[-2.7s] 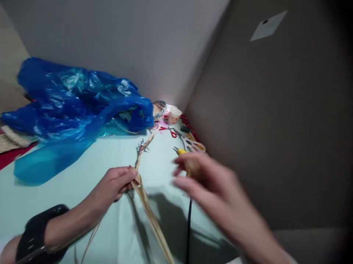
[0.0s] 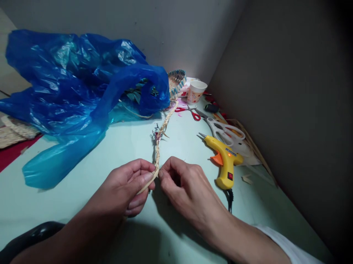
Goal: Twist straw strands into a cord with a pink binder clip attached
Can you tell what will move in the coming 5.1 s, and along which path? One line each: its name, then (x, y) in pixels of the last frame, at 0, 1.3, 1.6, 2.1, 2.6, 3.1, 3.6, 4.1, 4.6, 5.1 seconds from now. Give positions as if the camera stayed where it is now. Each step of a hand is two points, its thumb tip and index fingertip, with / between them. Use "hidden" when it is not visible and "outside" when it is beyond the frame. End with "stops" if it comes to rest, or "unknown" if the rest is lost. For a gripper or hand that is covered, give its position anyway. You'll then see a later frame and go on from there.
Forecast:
left hand: (157, 172)/(155, 174) (151, 174)/(152, 179) (153, 176)/(149, 194) (155, 213)/(164, 191) (168, 185)/(162, 183) (165, 175)/(152, 187) (157, 177)/(146, 189) (159, 180)/(149, 190) (160, 180)/(152, 191) (154, 183)/(150, 200)
right hand: (162, 174)/(164, 184) (159, 174)/(162, 185) (158, 174)/(159, 186) (157, 177)/(159, 181) (159, 171)/(160, 177) (165, 173)/(165, 184) (167, 175)/(166, 182) (160, 207)/(151, 208) (159, 176)/(156, 185) (158, 181)/(171, 198)

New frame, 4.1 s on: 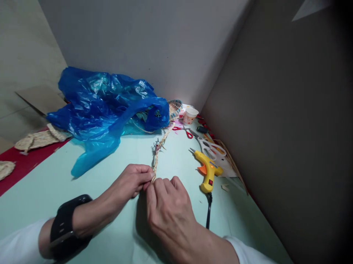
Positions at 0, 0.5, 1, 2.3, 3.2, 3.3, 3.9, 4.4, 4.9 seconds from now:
left hand: (157, 177)/(149, 183) (158, 176)/(152, 185) (153, 179)/(149, 193) (160, 178)/(157, 182) (158, 185)/(149, 193) (157, 185)/(147, 192) (155, 185)/(150, 195) (152, 185)/(148, 202) (154, 200)/(154, 205)
right hand: (157, 195)/(150, 197) (158, 173)/(154, 180) (156, 178)/(164, 191) (156, 179)/(151, 190) (158, 191)/(158, 195) (154, 203)/(151, 199) (152, 180)/(154, 195) (153, 180)/(153, 196) (151, 181)/(149, 195)

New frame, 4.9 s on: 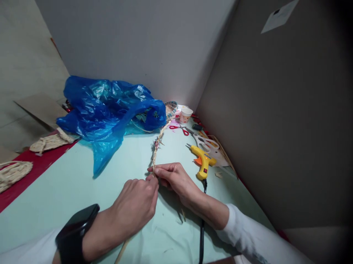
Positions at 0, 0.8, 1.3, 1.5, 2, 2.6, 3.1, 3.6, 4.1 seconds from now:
left hand: (156, 187)/(157, 192) (157, 174)/(154, 176) (159, 174)/(150, 182) (159, 177)/(148, 183) (158, 176)/(149, 184) (154, 181)/(149, 187) (153, 177)/(146, 190) (155, 197)/(158, 202) (163, 174)/(160, 176)
right hand: (153, 169)/(152, 181) (156, 175)/(155, 170) (165, 178)/(166, 185) (160, 188)/(159, 187) (153, 200)/(149, 194) (156, 176)/(157, 185) (156, 175)/(161, 189) (155, 176)/(151, 185) (157, 174)/(152, 183)

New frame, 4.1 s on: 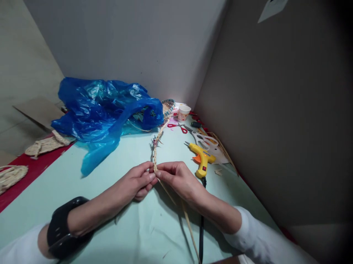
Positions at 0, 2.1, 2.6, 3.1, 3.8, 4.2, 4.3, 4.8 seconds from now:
straw strand: (225, 150) (225, 150) (222, 140) (204, 164) (161, 182) (177, 166) (183, 166) (206, 206)
left hand: (160, 173)/(157, 175) (153, 177)/(144, 192) (154, 176)/(145, 192) (157, 178)/(149, 190) (153, 179)/(152, 183) (155, 178)/(150, 185) stops
right hand: (154, 174)/(149, 183) (179, 165)/(175, 166) (227, 153)/(223, 154) (208, 167)/(211, 173) (159, 188)/(165, 194) (172, 169)/(174, 174) (176, 169)/(179, 171) (172, 193)/(174, 193)

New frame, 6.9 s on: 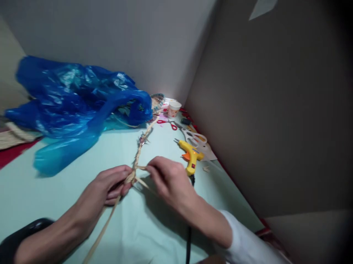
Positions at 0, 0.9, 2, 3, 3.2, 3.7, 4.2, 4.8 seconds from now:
straw strand: (152, 189) hidden hidden (187, 192) (187, 192) (189, 192) (194, 204) (193, 216)
left hand: (132, 173)/(130, 182) (135, 175)/(135, 178) (138, 177)/(134, 179) (137, 174)/(131, 186) (138, 174)/(129, 186) (139, 180)/(134, 188) (132, 181)/(130, 189) (129, 187)/(129, 198)
right hand: (147, 171)/(146, 176) (144, 181)/(140, 184) (140, 178)/(136, 191) (137, 184)/(140, 189) (138, 184)/(142, 191) (142, 183)/(145, 192) (137, 178)/(142, 192) (137, 180)/(137, 196)

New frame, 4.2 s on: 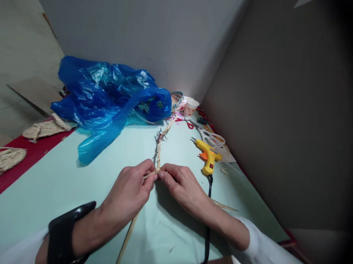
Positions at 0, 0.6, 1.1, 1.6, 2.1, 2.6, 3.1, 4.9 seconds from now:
braided straw cord: (159, 150) (159, 151) (159, 149) (161, 149) (161, 152) (160, 153) (162, 155) (145, 141)
pink binder clip: (160, 137) (160, 137) (160, 137) (160, 137) (160, 137) (160, 137) (160, 137) (155, 128)
straw strand: (217, 203) (217, 215) hidden hidden hidden (226, 206) (206, 225) hidden
left hand: (156, 173)/(154, 181) (154, 178)/(152, 189) (153, 200)/(161, 197) (167, 187)/(164, 179) (163, 173)/(154, 179) (161, 177)/(155, 184) (164, 181)/(153, 184) (136, 157)/(126, 168)
right hand: (160, 171)/(165, 185) (160, 173)/(160, 187) (158, 173)/(152, 185) (162, 170)/(157, 183) (164, 175)/(160, 169) (163, 175)/(162, 179) (159, 196)/(152, 188) (159, 135)/(152, 131)

